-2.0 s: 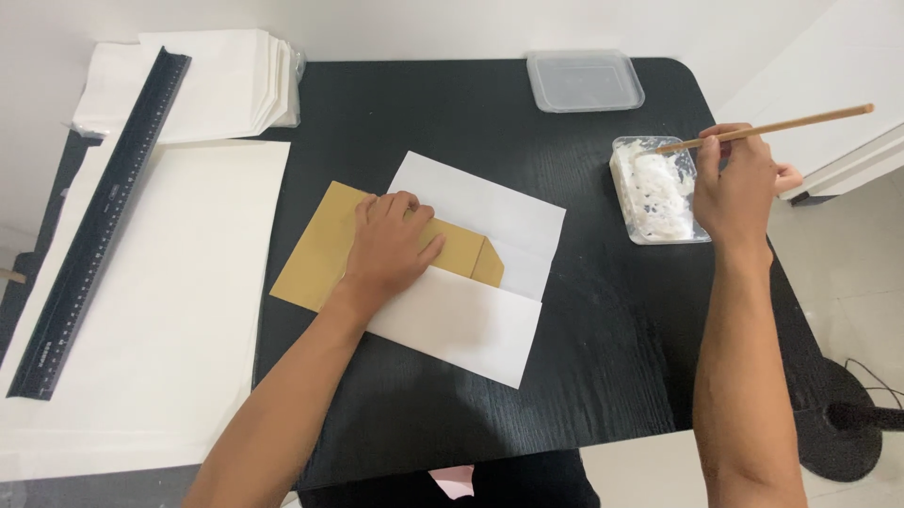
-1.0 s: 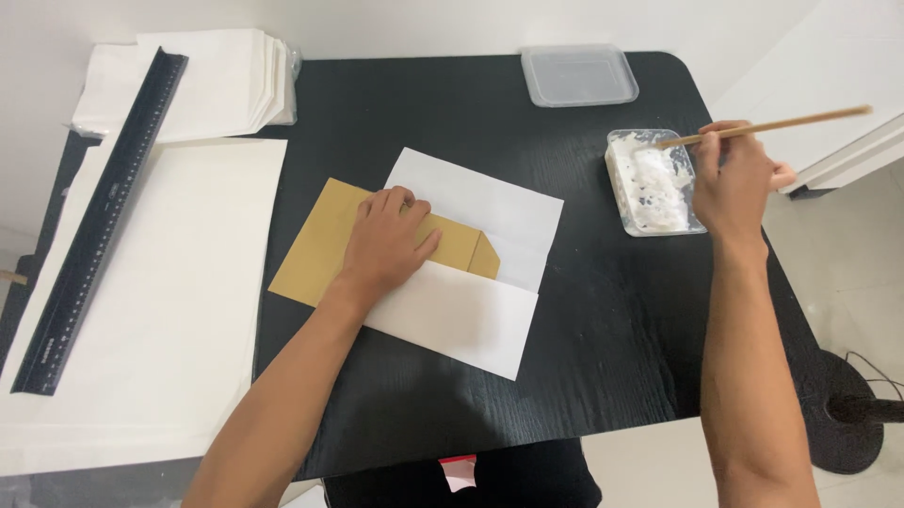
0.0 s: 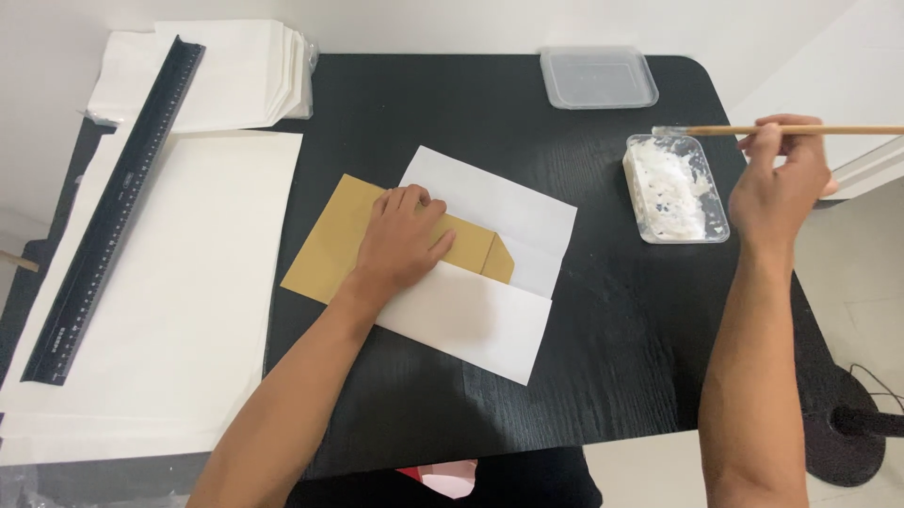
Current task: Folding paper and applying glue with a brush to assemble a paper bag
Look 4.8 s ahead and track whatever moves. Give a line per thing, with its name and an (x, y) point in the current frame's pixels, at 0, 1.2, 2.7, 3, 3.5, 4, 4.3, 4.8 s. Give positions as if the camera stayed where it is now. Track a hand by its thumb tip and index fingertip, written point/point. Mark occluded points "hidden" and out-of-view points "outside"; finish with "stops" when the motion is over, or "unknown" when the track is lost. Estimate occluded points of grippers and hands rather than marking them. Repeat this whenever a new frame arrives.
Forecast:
wooden-handled glue brush: (780, 130) hidden (532, 145) (536, 136) (539, 142) (548, 143) (537, 147) (533, 151)
left hand: (449, 231)/(438, 216) (447, 231)/(436, 215) (332, 156)/(338, 185) (330, 159)/(345, 189) (419, 199)/(418, 198) (445, 224)/(438, 206) stops
right hand: (776, 129)/(760, 126) (382, 290)/(354, 262) (521, 137)/(522, 129) (525, 136)/(519, 111) (533, 136)/(524, 106) (519, 134)/(501, 136) (508, 143)/(496, 141) (502, 145)/(490, 144)

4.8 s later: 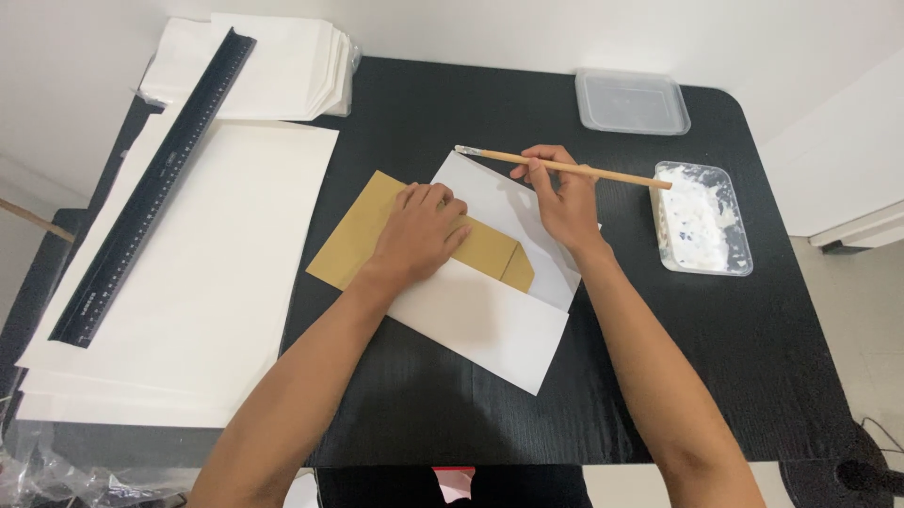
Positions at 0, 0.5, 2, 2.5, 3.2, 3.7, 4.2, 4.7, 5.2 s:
wooden-handled glue brush: (564, 167) (558, 167) (572, 166) (573, 170) (558, 189) (565, 193) (576, 196) (594, 192) (195, 442)
right hand: (533, 157)/(521, 156) (528, 158)/(516, 155) (539, 160)/(525, 152) (544, 157)/(529, 156) (529, 179)/(521, 169) (538, 185)/(528, 174) (546, 193)/(536, 181) (559, 184)/(542, 175) (259, 430)/(197, 448)

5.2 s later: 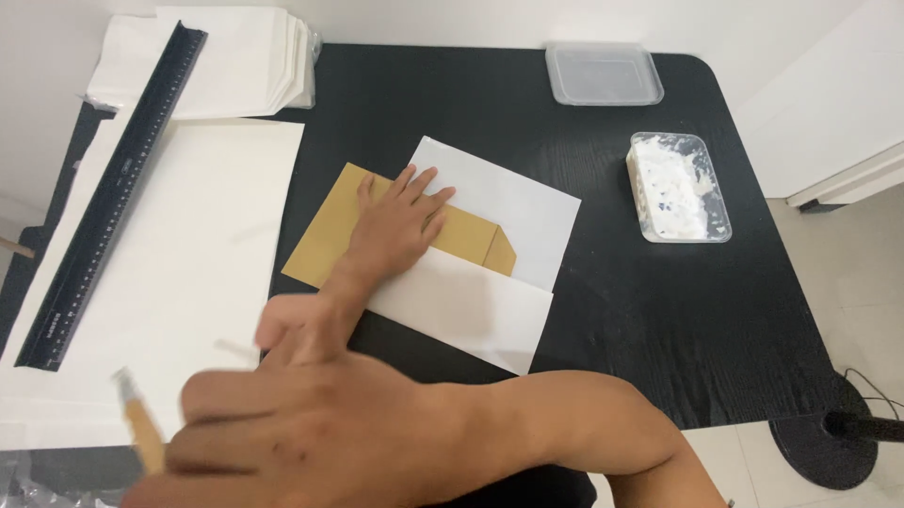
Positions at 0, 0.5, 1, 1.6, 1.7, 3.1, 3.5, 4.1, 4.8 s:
wooden-handled glue brush: (153, 459) (110, 491) (269, 236) (583, 150) (575, 148) (582, 166) (594, 171) (614, 186) (640, 200)
right hand: (224, 440)/(156, 465) (186, 507)/outside (337, 348)/(300, 312) (555, 130)/(543, 140) (545, 132)/(535, 142) (550, 154)/(545, 158) (561, 160)/(557, 163) (576, 181)/(572, 174) (605, 197)/(596, 188)

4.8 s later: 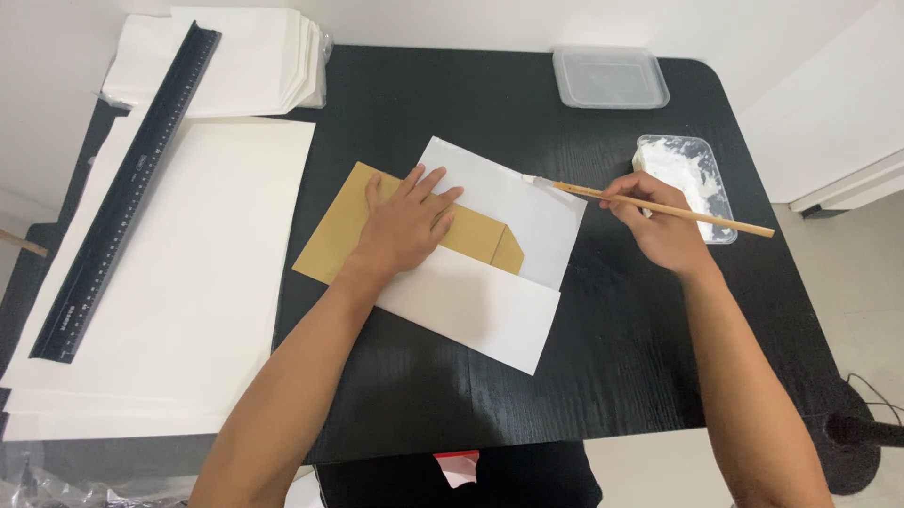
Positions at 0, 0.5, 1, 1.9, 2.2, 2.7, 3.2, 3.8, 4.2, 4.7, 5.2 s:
wooden-handled glue brush: (647, 205) (658, 223) (680, 233) (804, 149) (803, 120) (792, 116) (772, 131) (780, 138) (798, 141) (807, 146) (803, 148)
right hand: (612, 201)/(602, 193) (625, 219)/(615, 209) (652, 232)/(636, 228) (778, 146)/(773, 148) (748, 128)/(739, 137) (742, 127)/(734, 137) (734, 148)/(717, 167) (732, 156)/(713, 172) (752, 150)/(739, 159) (758, 150)/(740, 171) (756, 148)/(744, 155)

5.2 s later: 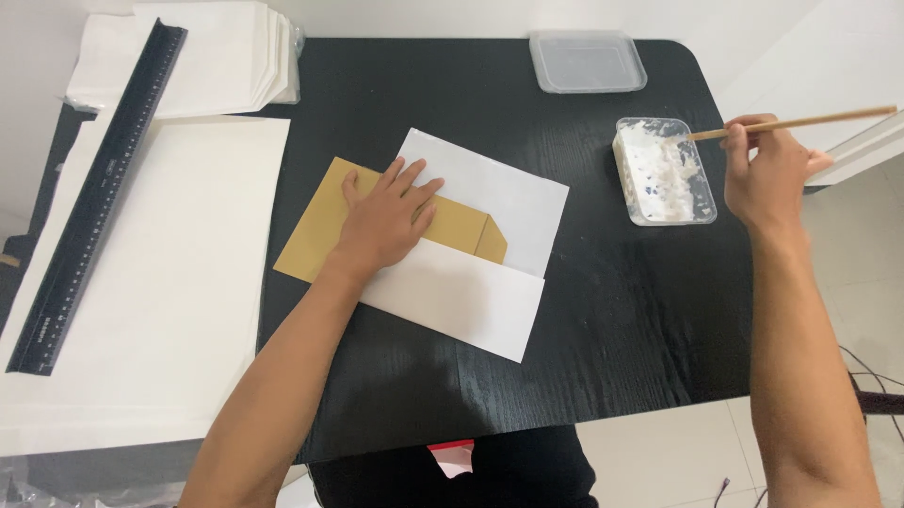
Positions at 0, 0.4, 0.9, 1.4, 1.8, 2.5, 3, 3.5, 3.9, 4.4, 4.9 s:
wooden-handled glue brush: (781, 124) (767, 131) (796, 123) (759, 89) (618, 113) (522, 136) (532, 147) (541, 138) (539, 152) (544, 158) (552, 161)
right hand: (735, 126)/(724, 134) (729, 128)/(718, 138) (756, 116)/(737, 145) (780, 73)/(752, 107) (574, 107)/(568, 116) (483, 135)/(479, 129) (494, 148)/(490, 139) (504, 136)/(497, 126) (500, 153)/(494, 142) (511, 161)/(497, 146) (516, 157)/(507, 149)

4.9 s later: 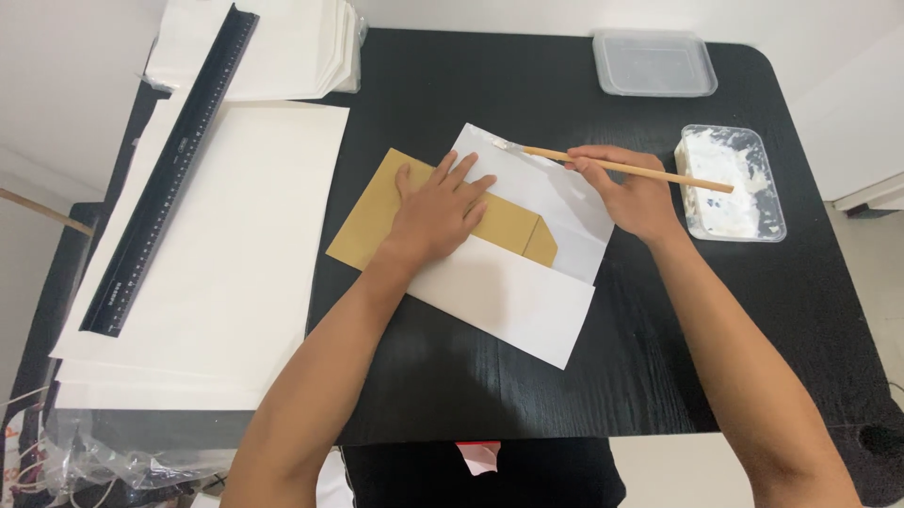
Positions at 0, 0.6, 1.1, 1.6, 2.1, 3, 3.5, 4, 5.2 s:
wooden-handled glue brush: (614, 165) (618, 178) (629, 187) (650, 190) (738, 184) (880, 165) (888, 156) (804, 151) (694, 185)
right hand: (576, 159)/(567, 150) (582, 170)/(572, 156) (594, 181)/(585, 169) (615, 187)/(601, 175) (691, 184)/(679, 172) (824, 164)/(816, 174) (848, 151)/(833, 172) (775, 134)/(777, 149) (638, 168)/(642, 173)

